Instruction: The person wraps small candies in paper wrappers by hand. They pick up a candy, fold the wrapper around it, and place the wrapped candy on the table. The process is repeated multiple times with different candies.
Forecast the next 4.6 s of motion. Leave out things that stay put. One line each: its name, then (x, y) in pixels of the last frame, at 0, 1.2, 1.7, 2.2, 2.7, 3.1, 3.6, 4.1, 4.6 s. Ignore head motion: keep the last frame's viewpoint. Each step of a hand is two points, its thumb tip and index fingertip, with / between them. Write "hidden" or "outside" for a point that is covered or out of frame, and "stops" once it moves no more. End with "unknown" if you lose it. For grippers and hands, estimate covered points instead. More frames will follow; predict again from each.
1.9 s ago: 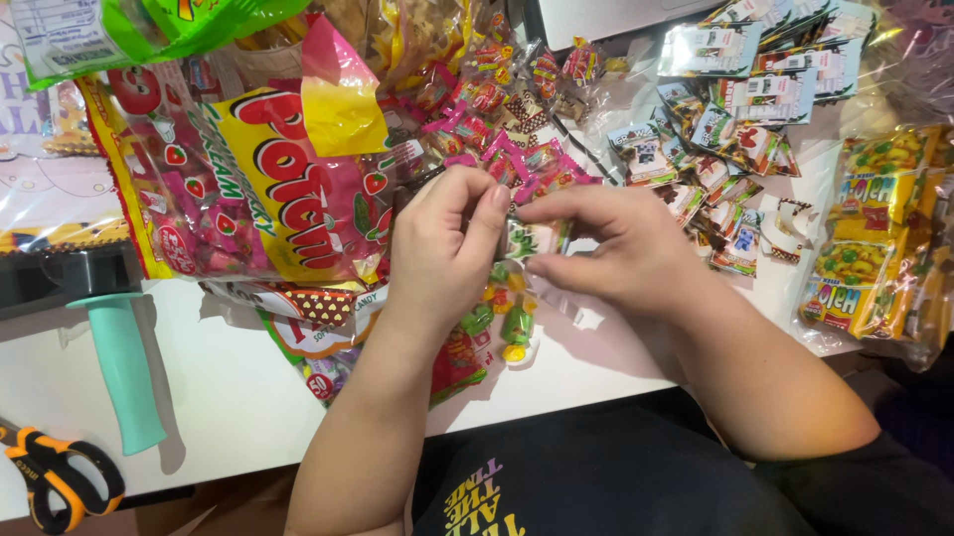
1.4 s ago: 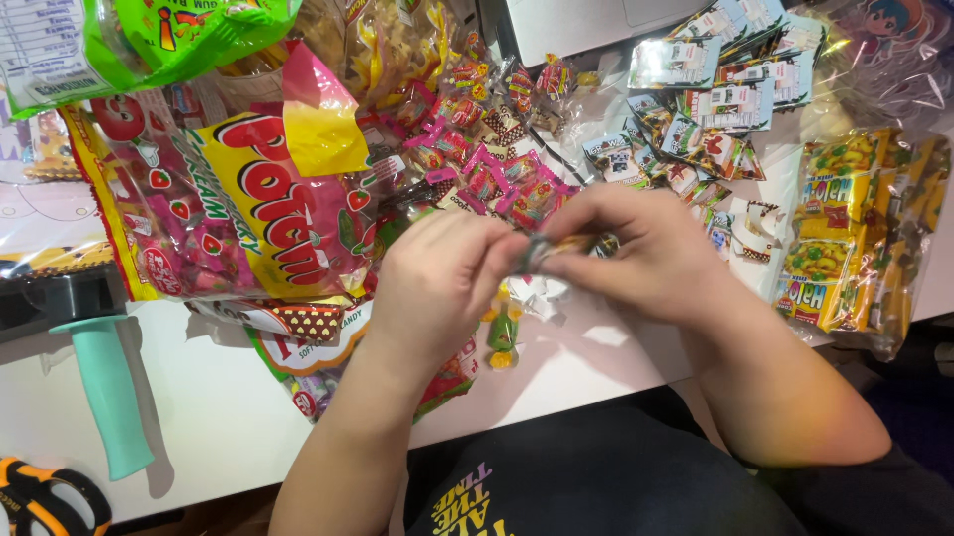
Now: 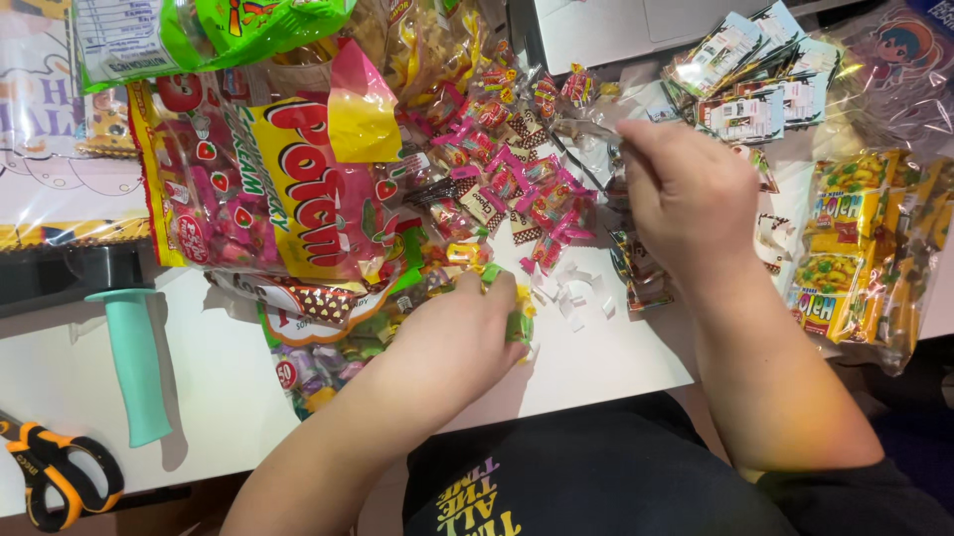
light blue printed paper wrapper with brown picture: (596, 149) (597, 178) (587, 191) (572, 192) (578, 196) (577, 200) (578, 203) (585, 204) (593, 201)
left hand: (523, 350)/(501, 299) (591, 225)/(588, 144) (575, 223)/(578, 151) (553, 211)/(569, 150) (566, 207)/(573, 157) (565, 197)/(576, 163) (558, 196)/(576, 166) (570, 180)/(580, 168) (590, 188)/(587, 170)
right hand: (635, 142)/(621, 124) (615, 220)/(648, 140) (598, 234)/(645, 131) (594, 225)/(616, 162) (599, 219)/(612, 166) (596, 227)/(598, 175) (593, 230)/(601, 177) (597, 205)/(601, 164) (610, 192)/(640, 180)

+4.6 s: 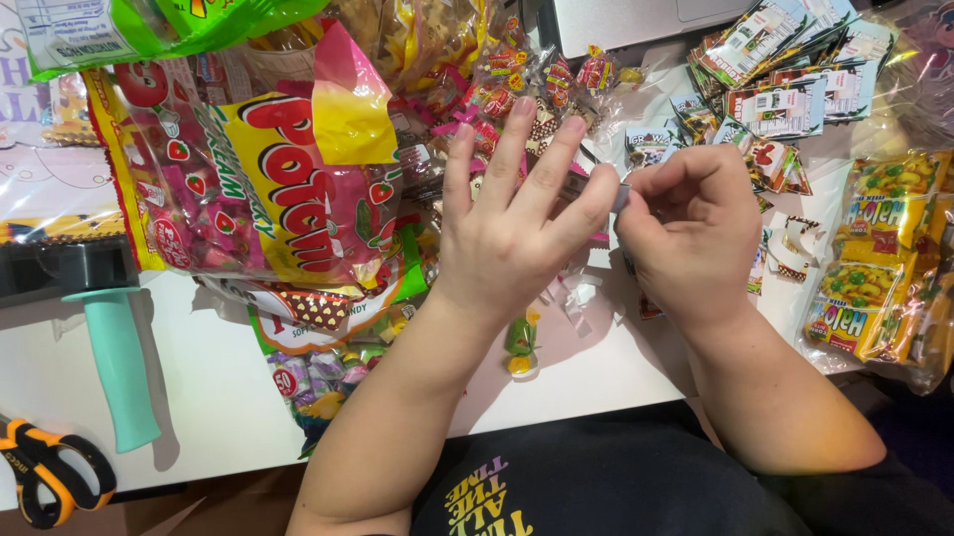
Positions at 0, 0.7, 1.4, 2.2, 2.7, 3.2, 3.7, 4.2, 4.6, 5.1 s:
light blue printed paper wrapper with brown picture: (608, 205) (597, 190) (587, 218) (585, 255) (576, 268) (584, 219) (517, 154) (495, 122) (517, 174) (544, 197)
pink wrapped candy: hidden hidden hidden hidden hidden hidden (559, 207) (543, 194) (617, 100) (595, 157)
left hand: (607, 195)/(604, 173) (589, 186)/(590, 155) (592, 266)/(595, 179) (574, 282)/(597, 284) (575, 312)/(597, 269) (579, 245)/(600, 185) (537, 177)/(528, 117) (497, 151)/(524, 111) (498, 158)/(543, 197) (510, 151)/(557, 224)
right hand: (627, 193)/(661, 182) (620, 190)/(627, 185) (613, 215)/(621, 209) (602, 307)/(573, 283) (562, 305)/(560, 276) (612, 241)/(610, 222) (567, 215)/(569, 196) (560, 216)/(559, 192) (638, 105)/(630, 43) (610, 169)/(638, 120)

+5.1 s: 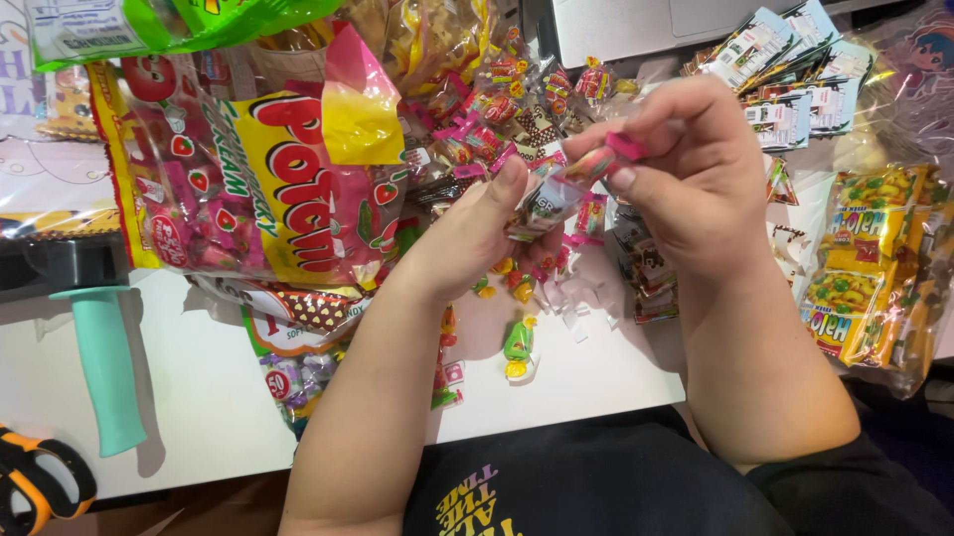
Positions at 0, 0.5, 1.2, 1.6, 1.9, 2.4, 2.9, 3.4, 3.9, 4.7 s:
light blue printed paper wrapper with brown picture: (546, 201) (544, 202) (555, 204) (561, 201) (564, 159) (585, 171) (585, 178) (584, 185) (475, 120) (574, 207)
pink wrapped candy: (596, 162) (570, 187) hidden hidden hidden hidden hidden hidden hidden hidden
left hand: (515, 155)/(557, 228) (528, 166)/(550, 231) (541, 183)/(550, 219) (553, 189)/(557, 212) (558, 182)/(555, 114) (576, 192)/(582, 155) (569, 181)/(581, 163) (570, 188)/(584, 167) (492, 143)/(469, 95) (544, 201)/(579, 163)
right hand: (611, 175)/(639, 127) (588, 196)/(591, 188) (573, 225)/(562, 220) (564, 219)/(578, 223) (623, 158)/(602, 150) (590, 172)/(595, 157) (590, 167)/(593, 163) (603, 172)/(594, 179) (649, 230)/(646, 226) (588, 214)/(581, 178)

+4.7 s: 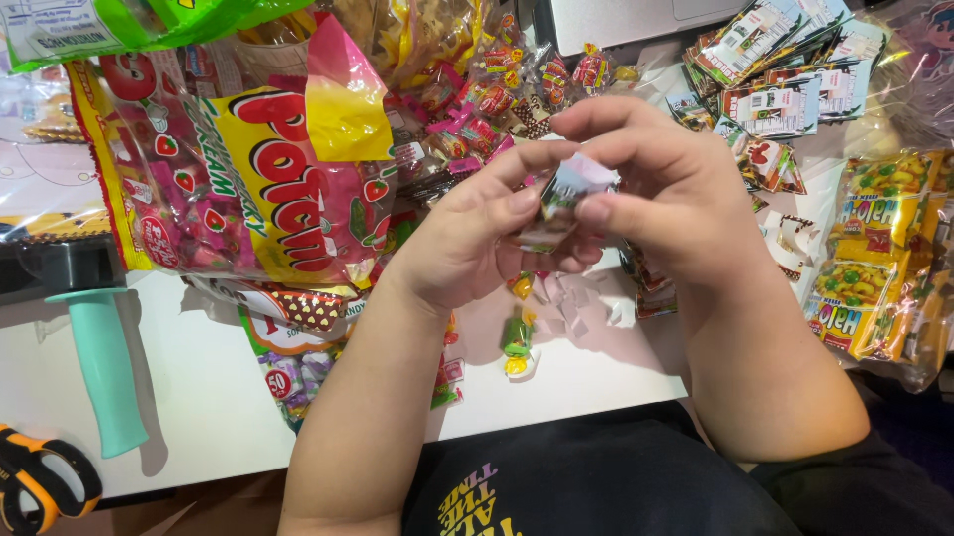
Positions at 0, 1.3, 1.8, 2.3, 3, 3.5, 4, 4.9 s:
light blue printed paper wrapper with brown picture: (568, 201) (562, 171) (562, 181) (561, 204) (565, 196) (567, 188) (553, 129) (664, 168)
left hand: (537, 196)/(574, 155) (531, 193)/(551, 140) (549, 175)/(548, 161) (567, 187)/(559, 172) (549, 177)/(547, 163) (542, 168)/(537, 176) (510, 150)/(502, 121) (558, 173)/(536, 209)
right hand: (583, 209)/(575, 172) (568, 164)/(567, 149) (559, 178)/(555, 163) (552, 191)/(560, 193) (563, 163)/(575, 174) (564, 161)/(558, 155) (574, 147)/(586, 95) (698, 170)/(723, 121)

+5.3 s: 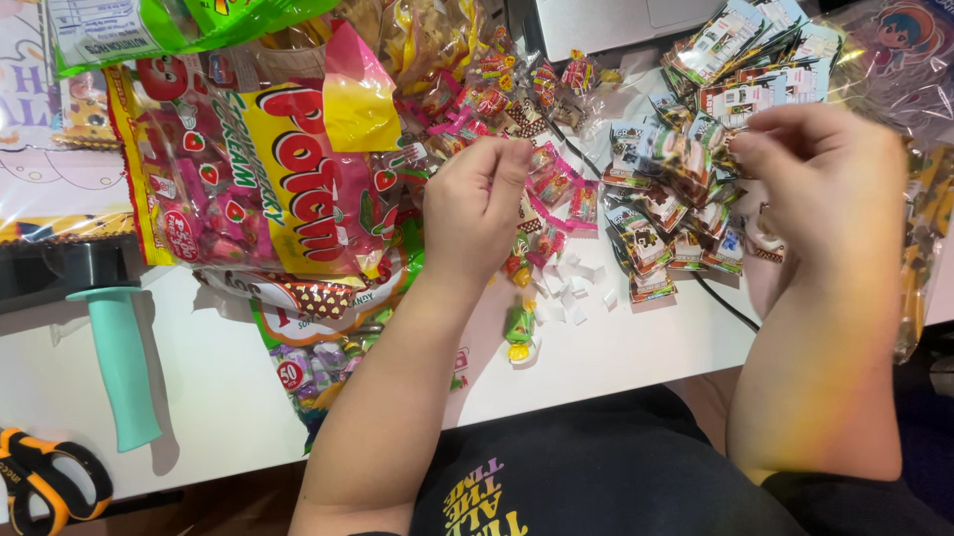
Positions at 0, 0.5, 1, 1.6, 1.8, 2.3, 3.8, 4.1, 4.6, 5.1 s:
light blue printed paper wrapper: hidden hidden hidden (689, 57) (671, 62) (542, 182) (454, 102) (453, 102) (445, 105) (524, 128)
brown and cream chocolate candy: (519, 206) (519, 206) (519, 206) (519, 206) (519, 206) (519, 206) (519, 206) (507, 213) (490, 222) (641, 85)
left hand: (519, 147)/(521, 177) (477, 135)/(482, 110) (455, 130)/(467, 106) (491, 138)/(504, 124) (504, 142)/(507, 124) (536, 192)/(558, 138) (468, 123)/(467, 82) (471, 130)/(459, 86) (450, 125)/(440, 83) (533, 156)/(505, 102)
right hand: (737, 142)/(745, 123) (755, 4)/(789, 22) (683, 74)/(751, 16) (709, 49)/(715, 8) (696, 53)/(687, 39) (570, 151)/(566, 141) (610, 118)/(611, 95) (515, 202)/(533, 203) (505, 238)/(500, 197) (659, 79)/(675, 63)

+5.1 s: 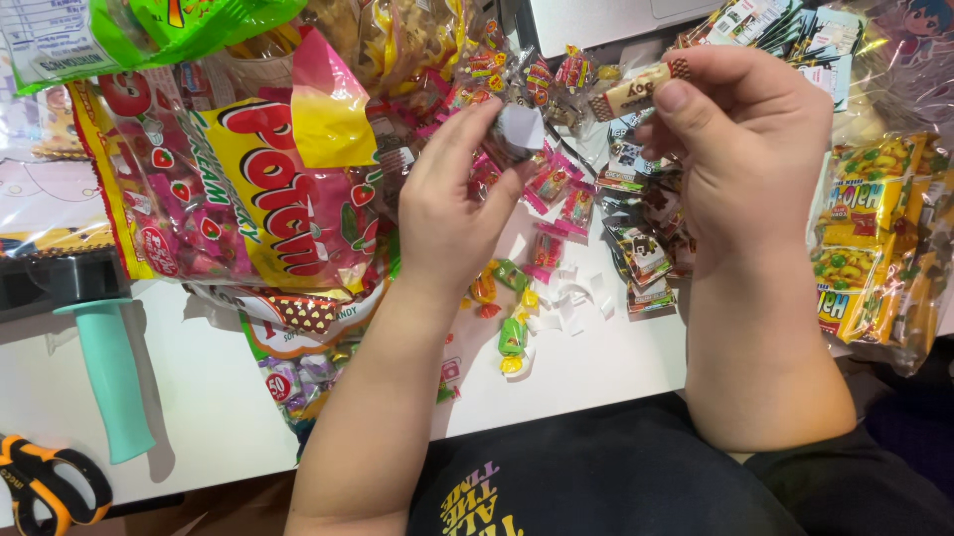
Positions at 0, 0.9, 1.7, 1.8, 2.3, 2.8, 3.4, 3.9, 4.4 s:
light blue printed paper wrapper: (514, 134) (525, 145) (569, 176) (574, 184) (557, 166) (551, 161) (554, 179) (552, 172) (525, 204)
brown and cream chocolate candy: (638, 89) (574, 149) hidden hidden hidden hidden hidden hidden hidden
left hand: (525, 163)/(494, 107) (520, 163)/(510, 113) (553, 179)/(559, 139) (563, 190)/(573, 149) (556, 191)/(545, 136) (557, 190)/(533, 127) (553, 212)/(564, 144) (543, 208)/(556, 151) (516, 197)/(552, 173)
right hand: (659, 81)/(676, 63) (603, 154)/(616, 161) (574, 193)/(588, 117) (595, 204)/(571, 123) (561, 168)/(570, 135) (603, 146)/(569, 132) (579, 167)/(579, 177) (580, 149)/(577, 173) (549, 202)/(543, 187)

